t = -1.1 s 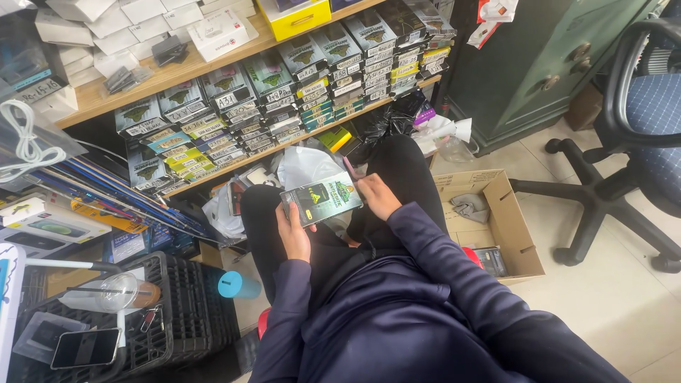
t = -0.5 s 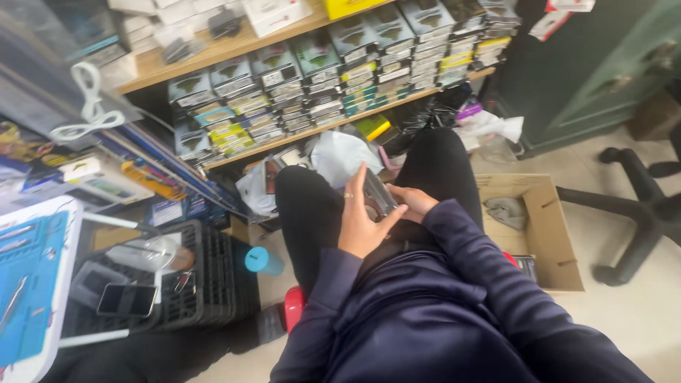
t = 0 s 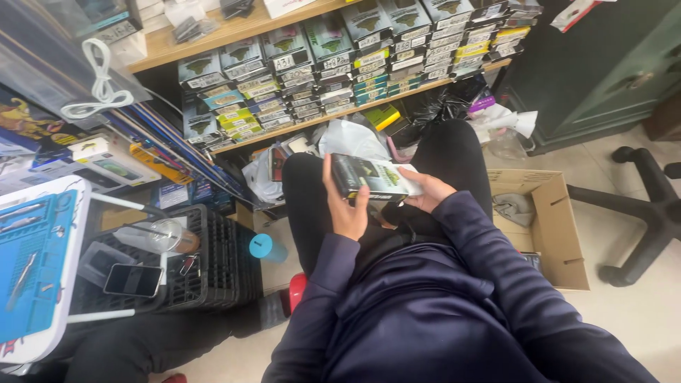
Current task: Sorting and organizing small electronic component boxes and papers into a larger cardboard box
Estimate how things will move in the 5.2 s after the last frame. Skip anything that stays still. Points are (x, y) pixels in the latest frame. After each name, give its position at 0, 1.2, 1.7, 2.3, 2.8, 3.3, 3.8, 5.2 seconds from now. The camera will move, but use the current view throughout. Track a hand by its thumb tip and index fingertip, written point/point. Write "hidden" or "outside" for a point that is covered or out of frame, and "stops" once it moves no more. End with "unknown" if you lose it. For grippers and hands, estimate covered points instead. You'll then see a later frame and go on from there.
printed screen protector box: (372, 178) (384, 229) (428, 196) (506, 226) (482, 235) hidden hidden hidden
stack of white flat sleeves: hidden (373, 184) (341, 176) (348, 179) (345, 181) (357, 187) (370, 178) (370, 215)
left hand: (363, 184)/(323, 154) (362, 177)/(363, 180) (327, 173)/(328, 174) (337, 173)/(333, 175) (337, 175)/(332, 176) (345, 180)/(335, 176) (357, 175)/(343, 176) (368, 184)/(392, 201)
right hand: (396, 165)/(394, 174) (384, 179)/(383, 175) (425, 159)/(423, 155) (513, 205)/(505, 214) (485, 235)/(487, 240) (453, 141)/(447, 136) (379, 178)/(382, 177) (377, 192)/(372, 188)

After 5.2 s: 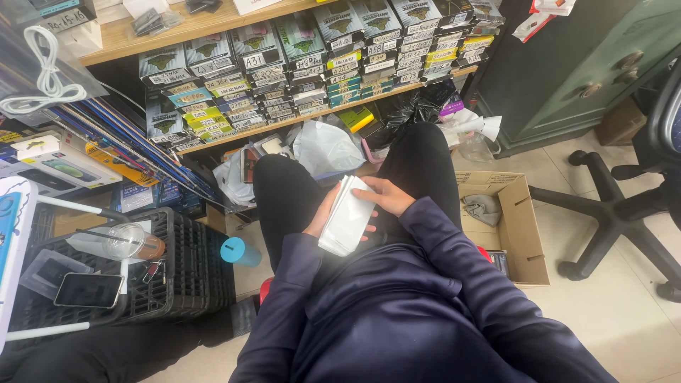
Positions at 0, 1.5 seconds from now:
stack of white flat sleeves: (347, 216) (354, 200)
left hand: (344, 185)/(369, 202) (357, 181)/(342, 189)
right hand: (354, 193)/(349, 189) (361, 173)/(362, 170)

